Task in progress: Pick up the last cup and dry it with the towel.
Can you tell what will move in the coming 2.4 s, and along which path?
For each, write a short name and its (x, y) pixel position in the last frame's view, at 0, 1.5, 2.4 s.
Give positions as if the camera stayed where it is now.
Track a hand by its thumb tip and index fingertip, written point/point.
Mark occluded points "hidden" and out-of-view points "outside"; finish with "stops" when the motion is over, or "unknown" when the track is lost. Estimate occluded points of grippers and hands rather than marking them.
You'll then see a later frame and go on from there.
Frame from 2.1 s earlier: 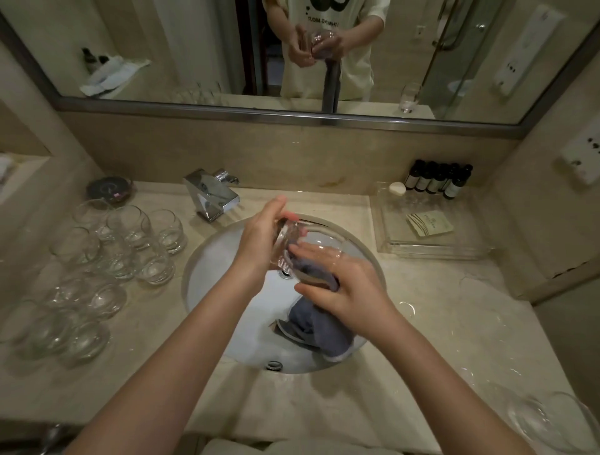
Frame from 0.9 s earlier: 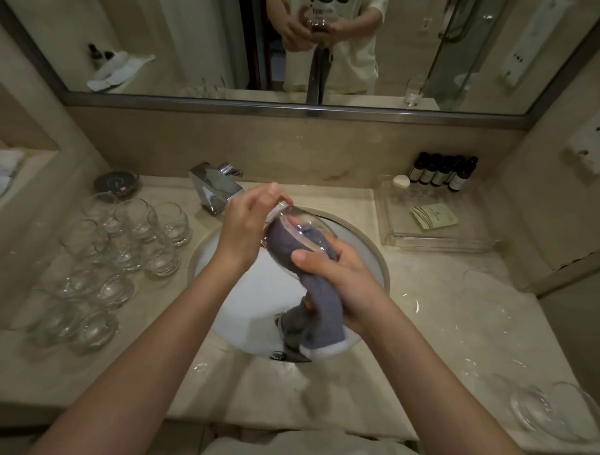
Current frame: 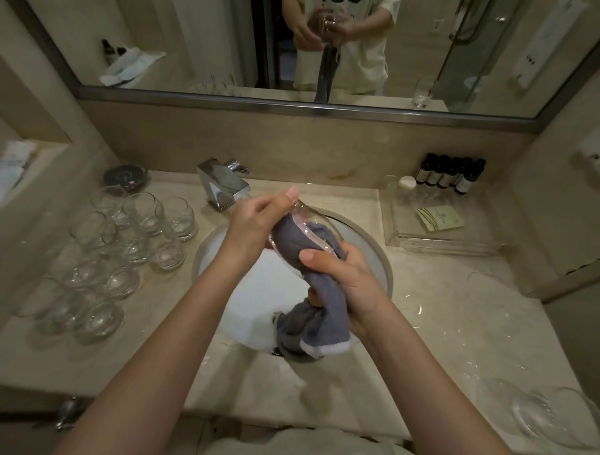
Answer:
gray-blue towel: (317, 300) (223, 316) (203, 286)
clear glass cup: (305, 235) (163, 283) (134, 267)
left hand: (300, 192)/(299, 211) (174, 313)/(208, 258) (154, 283)/(140, 239)
right hand: (293, 263)/(298, 250) (181, 267)/(178, 278) (210, 241)/(194, 252)

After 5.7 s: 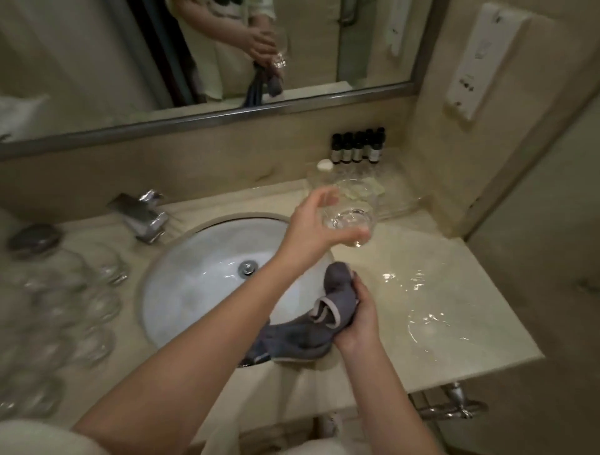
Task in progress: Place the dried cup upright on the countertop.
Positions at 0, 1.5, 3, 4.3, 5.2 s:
gray-blue towel: (314, 324) (223, 295) (247, 291) (209, 382) (227, 321)
clear glass cup: (350, 213) (212, 253) (214, 264) (185, 320) (201, 272)
left hand: (366, 234)/(341, 191) (199, 224)/(218, 239) (199, 231)/(240, 250) (233, 242)/(232, 258) (187, 242)/(194, 244)
right hand: (354, 275)/(332, 274) (239, 239)/(247, 196) (268, 234)/(269, 215) (171, 353)/(170, 343) (194, 276)/(201, 287)

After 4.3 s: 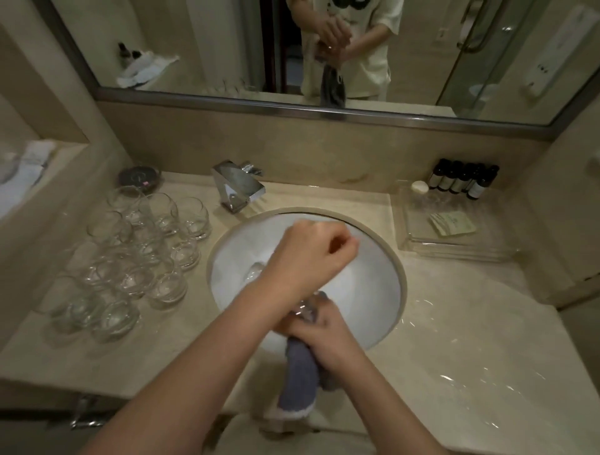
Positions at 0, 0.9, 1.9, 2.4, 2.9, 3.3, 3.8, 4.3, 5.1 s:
gray-blue towel: (303, 366) (331, 314) (334, 313) (320, 320) (315, 323) (334, 334) (306, 340) (238, 304) (221, 314)
clear glass cup: (291, 298) (315, 259) (311, 255) (314, 252) (313, 262) (317, 278) (249, 307) (162, 313) (147, 318)
left hand: (357, 240)/(344, 254) (313, 227)/(309, 230) (312, 226)/(310, 225) (315, 214)/(309, 223) (323, 231)/(315, 239) (326, 258)/(313, 247) (281, 293)/(283, 308) (180, 311)/(175, 273) (163, 342)/(149, 297)
right hand: (271, 325)/(275, 316) (311, 260)/(310, 272) (310, 252)/(301, 266) (290, 284)/(292, 259) (290, 289)/(289, 256) (303, 289)/(307, 285) (257, 329)/(245, 307) (217, 264)/(213, 252) (207, 274)/(209, 265)

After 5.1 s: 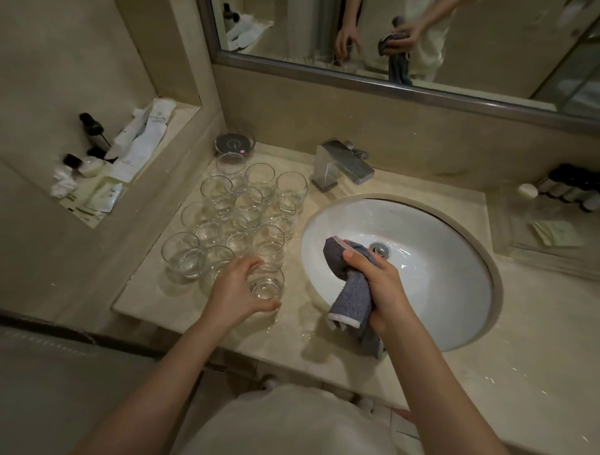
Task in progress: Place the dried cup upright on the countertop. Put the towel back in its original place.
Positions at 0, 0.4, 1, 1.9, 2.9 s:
gray-blue towel: (352, 293) (350, 296) (349, 294) (475, 232) outside
left hand: (278, 308)/(263, 263) (279, 303)/(258, 262) (278, 298)/(257, 255) (384, 261)/(382, 273) outside
right hand: (343, 252)/(340, 244) (341, 256)/(337, 248) (339, 254)/(336, 247) (504, 168)/(501, 158) outside

